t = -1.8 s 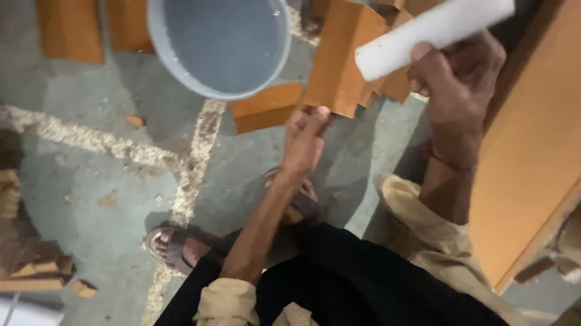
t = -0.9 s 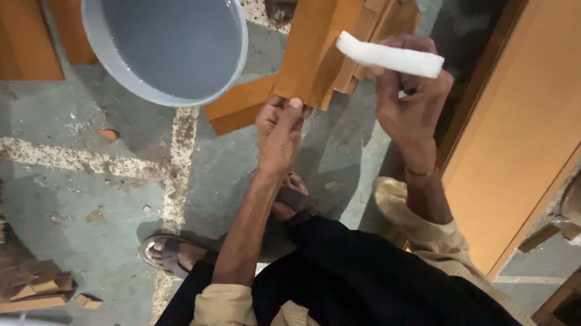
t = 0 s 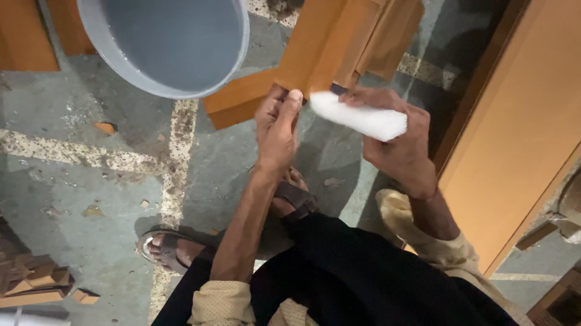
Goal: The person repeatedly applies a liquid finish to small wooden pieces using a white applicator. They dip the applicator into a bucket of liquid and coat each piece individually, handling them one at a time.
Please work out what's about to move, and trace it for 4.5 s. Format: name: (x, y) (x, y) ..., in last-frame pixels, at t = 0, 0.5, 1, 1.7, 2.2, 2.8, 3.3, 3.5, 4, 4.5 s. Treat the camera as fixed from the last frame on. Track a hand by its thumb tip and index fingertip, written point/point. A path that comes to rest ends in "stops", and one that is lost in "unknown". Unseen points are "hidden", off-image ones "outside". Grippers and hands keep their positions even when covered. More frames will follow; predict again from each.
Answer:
white foam applicator: (360, 118) (361, 122) (371, 116) (382, 87) (512, 89) (477, 85) (479, 54) (476, 34) (181, 8) (257, 30)
orange-brown angled wooden piece: (322, 43) (326, 45) (325, 49) (332, 48) (358, 124) (353, 121) stops
orange-brown angled wooden piece: (361, 42) (361, 42) (361, 42) (361, 42) (361, 42) (368, 35) (365, 38) (347, 36) (293, 137) (273, 101)
left hand: (296, 97)/(304, 82) (296, 95)/(305, 84) (286, 92)/(293, 78) (296, 96)/(302, 84) (328, 133)/(340, 126) (360, 78)/(319, 49) (335, 65)/(321, 60) (315, 63)/(316, 59) (328, 98)/(315, 75) (315, 96)/(307, 77)
right hand: (364, 119)/(356, 103) (366, 120)/(354, 103) (371, 111)/(370, 98) (380, 91)/(379, 77) (488, 88)/(509, 80) (462, 85)/(480, 73) (457, 58)/(480, 44) (443, 37)/(475, 13) (210, 18)/outside unknown

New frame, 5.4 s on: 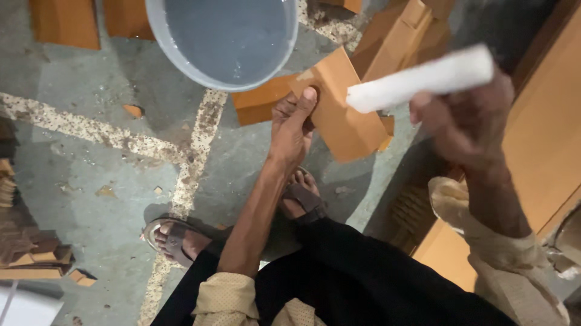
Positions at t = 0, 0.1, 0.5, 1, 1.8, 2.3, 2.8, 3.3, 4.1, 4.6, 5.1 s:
white foam applicator: (421, 79) (406, 103) (390, 111) (442, 94) (404, 117) (425, 144) (402, 141) (429, 94) (379, 156) (392, 114) (441, 160)
orange-brown angled wooden piece: (340, 107) (335, 114) (335, 128) (336, 121) (333, 122) (328, 114) (327, 112) (323, 111) (311, 94) (309, 94) (306, 87)
left hand: (309, 92)/(321, 98) (309, 91)/(323, 102) (312, 97)/(331, 105) (317, 100)/(333, 98) (316, 101)/(330, 102) (302, 94)/(317, 105) (298, 92)/(310, 107) (290, 88)/(292, 115) (275, 78)/(288, 98) (271, 78)/(282, 101) (265, 72)/(275, 54)
right hand: (423, 83)/(420, 76) (406, 106)/(413, 87) (384, 107)/(394, 85) (419, 103)/(429, 94) (388, 121)/(392, 102) (407, 152)/(405, 137) (396, 153)/(387, 135) (418, 99)/(420, 84) (379, 158)/(369, 142) (393, 124)/(392, 99) (427, 170)/(430, 147)

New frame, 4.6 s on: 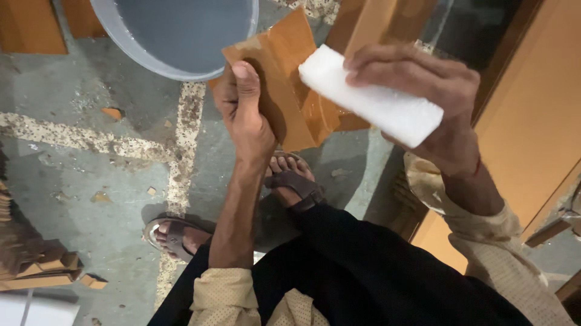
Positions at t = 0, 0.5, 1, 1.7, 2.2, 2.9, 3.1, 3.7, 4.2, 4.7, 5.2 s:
white foam applicator: (370, 97) (429, 141) (486, 88) (405, 81) (383, 117) (451, 52) (399, 100) (226, 6) outside outside (469, 47)
orange-brown angled wooden piece: (281, 83) (276, 76) (307, 42) (318, 48) (313, 37) (337, 39) (333, 41) (342, 42) (348, 43) (340, 61) (340, 44)
left hand: (238, 71)/(257, 93) (229, 65)/(240, 45) (286, 83)/(279, 67) (326, 114)/(320, 95) (283, 111)/(297, 75) (301, 110)/(312, 91) (300, 111)/(311, 106) (321, 80)/(328, 70) (321, 78)/(326, 59) (318, 80)/(326, 70) (296, 94)/(305, 84)
right hand: (373, 107)/(368, 80) (416, 153)/(416, 128) (456, 91)/(485, 74) (384, 86)/(399, 67) (370, 124)/(379, 98) (421, 56)/(440, 42) (381, 95)/(391, 78) (237, 31)/(233, 2) outside (284, 5)/outside (451, 56)/(477, 41)

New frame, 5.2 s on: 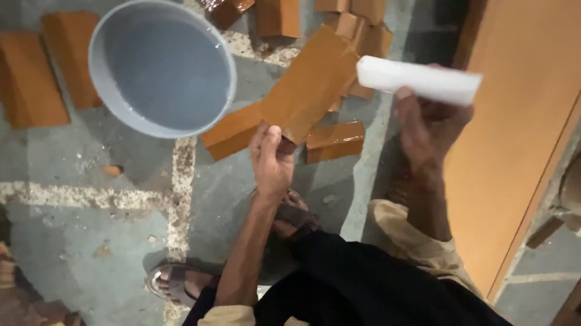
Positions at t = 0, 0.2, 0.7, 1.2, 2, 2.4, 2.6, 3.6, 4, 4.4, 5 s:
white foam applicator: (418, 81) (405, 90) (406, 85) (430, 87) (373, 118) (370, 138) (388, 100) (367, 139) (363, 144) (362, 152) (349, 155)
left hand: (275, 132)/(282, 122) (283, 139)/(293, 128) (280, 142)/(289, 136) (283, 143)/(293, 126) (282, 138)/(289, 147) (280, 134)/(290, 142) (284, 131)/(293, 140) (280, 131)/(291, 134) (281, 129)/(290, 137) (273, 126)/(286, 119) (279, 127)/(292, 129)
right hand: (405, 89)/(424, 75) (392, 96)/(425, 81) (393, 83)/(410, 71) (409, 87)/(429, 75) (358, 123)/(363, 109) (363, 140)/(369, 122) (365, 113)/(376, 96) (358, 140)/(361, 123) (352, 148)/(354, 131) (352, 146)/(354, 134) (350, 156)/(349, 136)

